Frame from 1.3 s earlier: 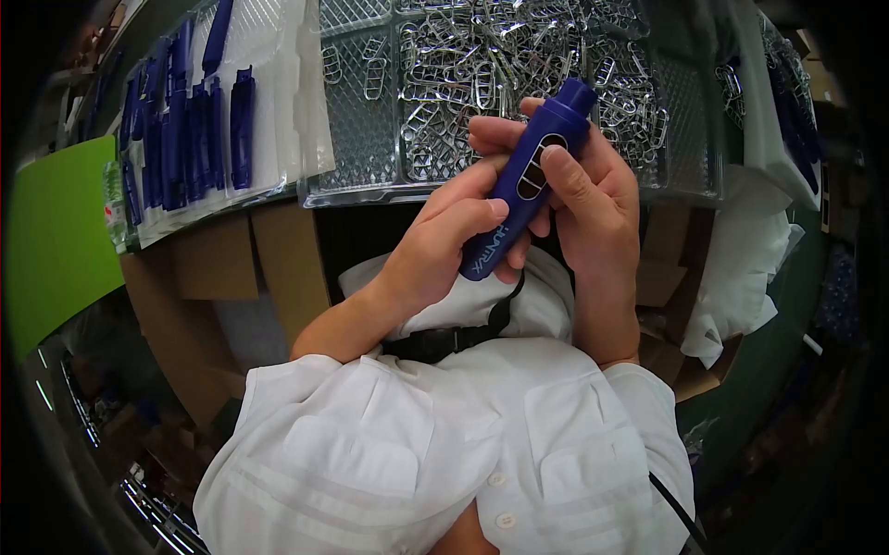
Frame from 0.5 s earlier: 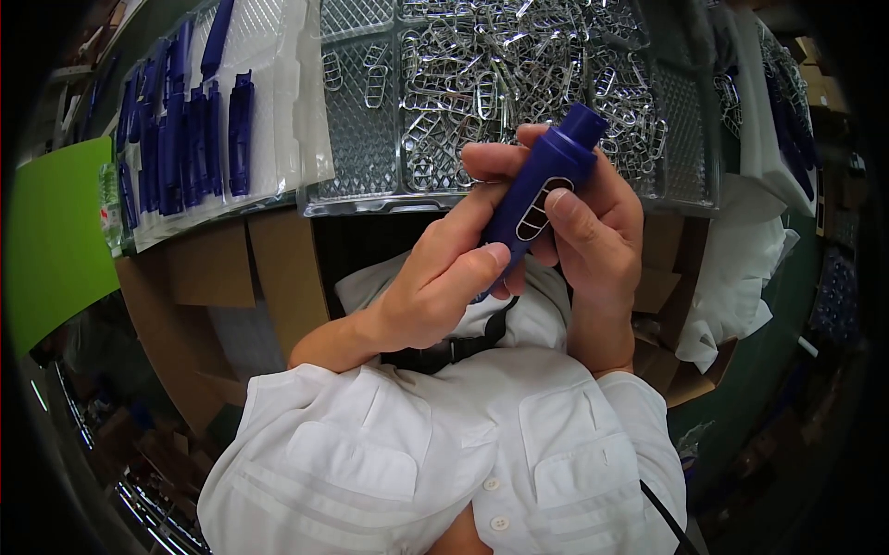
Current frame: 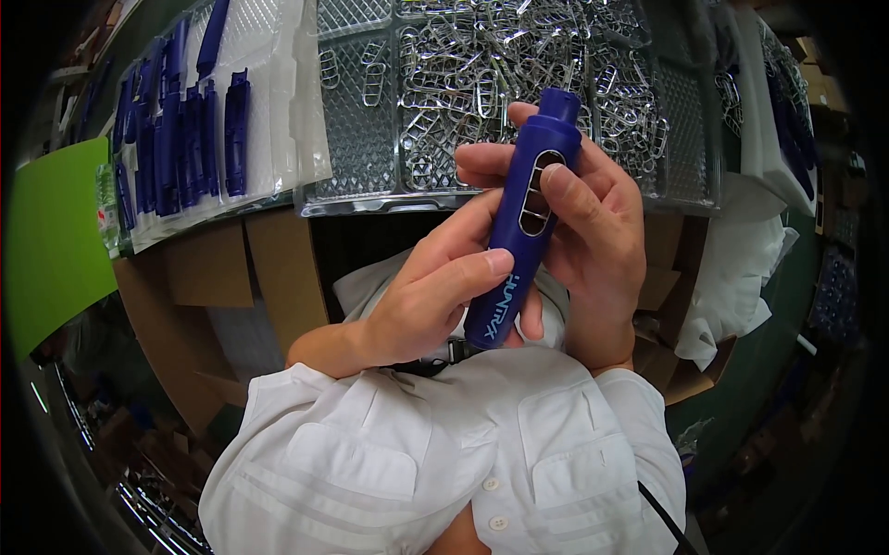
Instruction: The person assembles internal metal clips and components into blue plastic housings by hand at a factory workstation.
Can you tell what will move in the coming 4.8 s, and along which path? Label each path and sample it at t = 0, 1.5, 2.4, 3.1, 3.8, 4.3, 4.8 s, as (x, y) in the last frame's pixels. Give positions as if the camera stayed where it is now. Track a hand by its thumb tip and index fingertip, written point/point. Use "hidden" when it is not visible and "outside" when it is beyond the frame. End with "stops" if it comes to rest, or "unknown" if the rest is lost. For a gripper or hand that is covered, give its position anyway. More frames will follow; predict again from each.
blue plastic housing with metal insert: (525, 219) (505, 191) (409, 283) (392, 277) (398, 269) (398, 264) (409, 247)
left hand: (509, 247)/(539, 194) (491, 239)/(498, 180) (345, 250)/(380, 192) (336, 238)/(373, 190) (408, 293)/(375, 195) (411, 285)/(389, 208) (420, 264)/(403, 202)
right hand: (558, 159)/(519, 112) (516, 193)/(483, 125) (453, 293)/(406, 302) (427, 297)/(397, 296) (421, 303)/(413, 262) (417, 291)/(415, 270) (425, 279)/(428, 269)

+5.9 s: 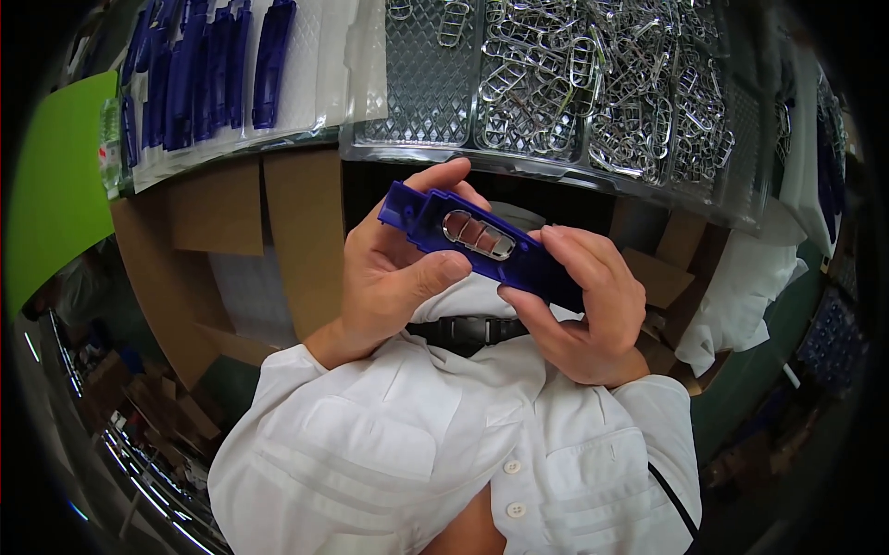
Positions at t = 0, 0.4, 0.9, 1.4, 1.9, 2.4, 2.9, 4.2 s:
blue plastic housing with metal insert: (482, 244) (483, 240) (489, 242) (473, 217) (512, 187) (508, 190) (510, 193) outside
left hand: (465, 267)/(456, 160) (465, 275)/(456, 163) (480, 291)/(463, 172) (460, 234)/(487, 137) (498, 175)/(516, 124) (505, 181)/(520, 132) (514, 198)/(517, 144) (374, 174)/(379, 6)
right hand: (508, 289)/(546, 231) (506, 289)/(547, 229) (512, 288)/(553, 225) (527, 286)/(522, 226) (566, 203)/(494, 228) (560, 201)/(498, 231) (564, 204)/(503, 238) (462, 205)/(466, 104)

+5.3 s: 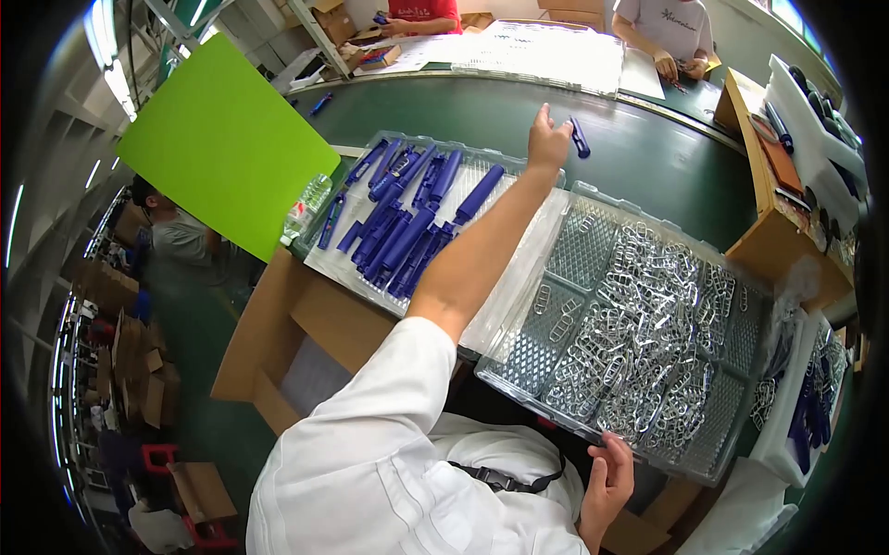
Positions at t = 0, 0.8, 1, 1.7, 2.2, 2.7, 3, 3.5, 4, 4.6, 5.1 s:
white foam sheet: (314, 377) (314, 377) (314, 377) (315, 372) (410, 358) (760, 487) outside outside (640, 464) (633, 496) (634, 504)
cardboard box of blue housings: (306, 354) (306, 354) (329, 375) (384, 381) stops
left hand: (566, 121)/(543, 103) (317, 446)/(310, 447) (310, 460)/(296, 450) (303, 380)/(307, 382) (464, 423)/(462, 405) (339, 384)/(332, 380) (384, 364)/(379, 365) (380, 340)/(374, 344) (336, 336)/(335, 343) (342, 361)/(339, 368) (350, 347)/(345, 354)
right hand: (601, 458)/(609, 440) (480, 440)/(472, 432) (481, 436)/(476, 428) (523, 427)/(518, 421) (475, 415)/(483, 387) outside/(744, 550) unknown

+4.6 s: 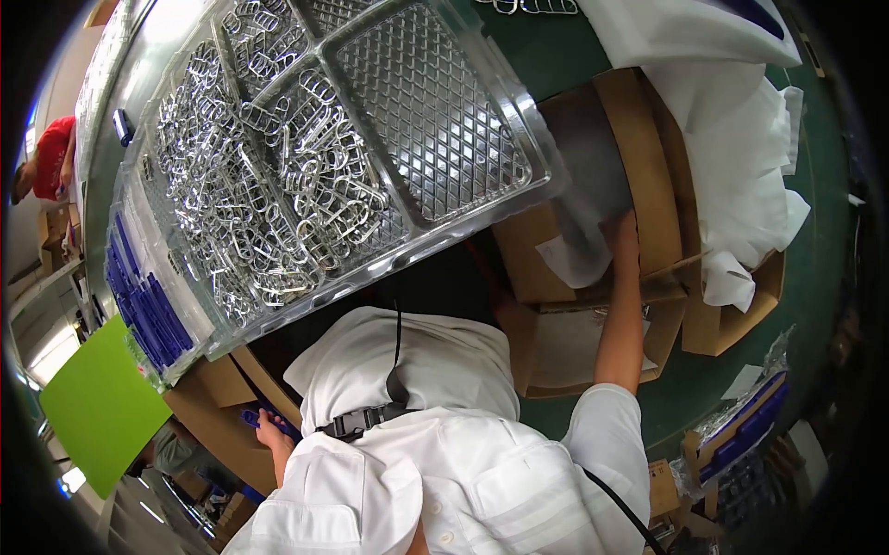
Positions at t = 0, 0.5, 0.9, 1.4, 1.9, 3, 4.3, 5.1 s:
blue plastic housing: (269, 422) (259, 415) (226, 431) (190, 369) (201, 353) (193, 351) (224, 366) (233, 357)
silver metal clip: hidden hidden hidden hidden (196, 289) (202, 363) (213, 376) (238, 364)
brown cardboard box: (597, 194) (604, 192) (615, 214) (458, 379) stops
left hand: (260, 406)/(264, 411) (250, 393)/(254, 400) (211, 437)/(211, 420) (173, 376)/(182, 342) (184, 353)/(193, 327) (196, 378)/(185, 310) (241, 379)/(236, 340) (243, 366)/(250, 356)
right hand: (600, 224)/(633, 207) (679, 221)/(707, 207) (666, 239)/(682, 230) (275, 325)/(244, 329) (199, 290)/(191, 283) (200, 353)/(177, 347) (206, 357)/(196, 362) (225, 356)/(208, 344)

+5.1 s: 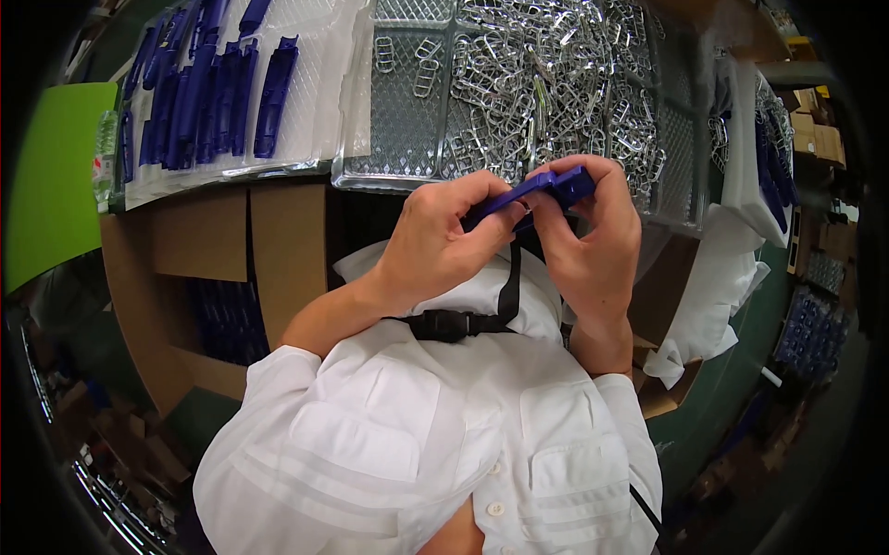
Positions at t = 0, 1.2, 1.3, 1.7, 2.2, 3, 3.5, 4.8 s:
blue plastic housing: (528, 196) (546, 223) (546, 224) (552, 224) (543, 212) (541, 205) (542, 215) (493, 184)
silver metal clip: (522, 207) (558, 227) (559, 226) (566, 223) (558, 213) (559, 203) (539, 236) (516, 192)
left hand: (513, 212)/(515, 209) (500, 256)/(513, 192) (502, 259)/(512, 193) (515, 260)/(520, 190) (513, 253)/(512, 183) (514, 257)/(508, 182) (508, 251)/(512, 212) (487, 170)/(504, 173)
right hand: (531, 189)/(557, 167) (559, 208)/(605, 191) (566, 214)/(602, 188) (574, 214)/(602, 186) (607, 206)/(582, 131) (600, 183)/(570, 125) (564, 219)/(557, 142) (519, 203)/(518, 162)

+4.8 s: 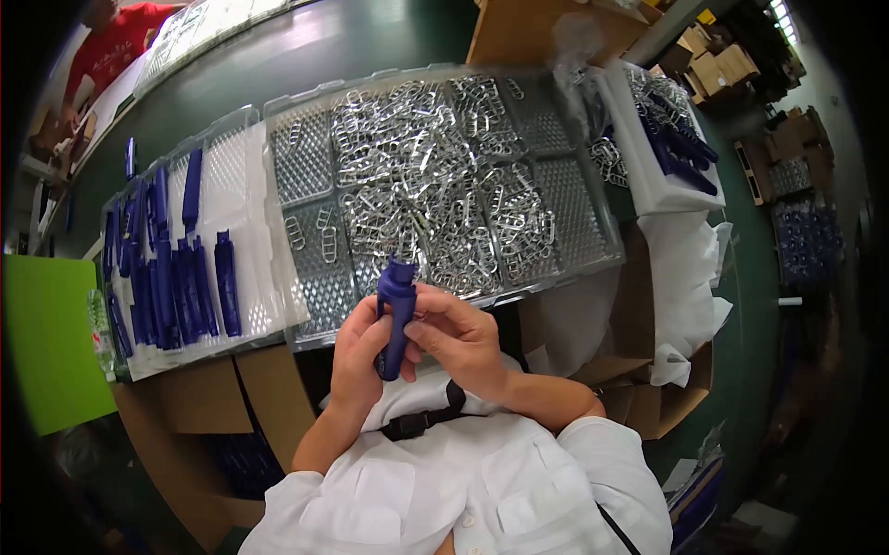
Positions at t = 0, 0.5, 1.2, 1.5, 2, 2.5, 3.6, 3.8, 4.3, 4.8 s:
blue plastic housing: (394, 318) (347, 316) (327, 321) (367, 308) (394, 321) (401, 321) (410, 300) (410, 299) (413, 320) (415, 321)
silver metal clip: (411, 319) (637, 93) hidden hidden hidden hidden hidden hidden hidden hidden
silver metal clip: hidden hidden (444, 239) (466, 263) (401, 312) (394, 324) (407, 308) (406, 312) (421, 315) (425, 309)
left hand: (386, 309)/(406, 302) (316, 308)/(362, 277) (289, 317)/(338, 285) (328, 302)/(373, 279) (379, 331)/(408, 298) (389, 339)/(413, 308) (405, 319)/(415, 324) (402, 316)/(412, 323) (406, 364)/(386, 312) (413, 364)/(385, 316)
right hand: (417, 326)/(405, 296) (652, 95)/(648, 90) (460, 231)/(453, 222) (482, 264)/(461, 246) (430, 299)/(415, 291) (414, 303)/(411, 298) (409, 298)/(409, 273) (409, 297)/(405, 277) (456, 324)/(427, 250) (451, 306)/(422, 251)

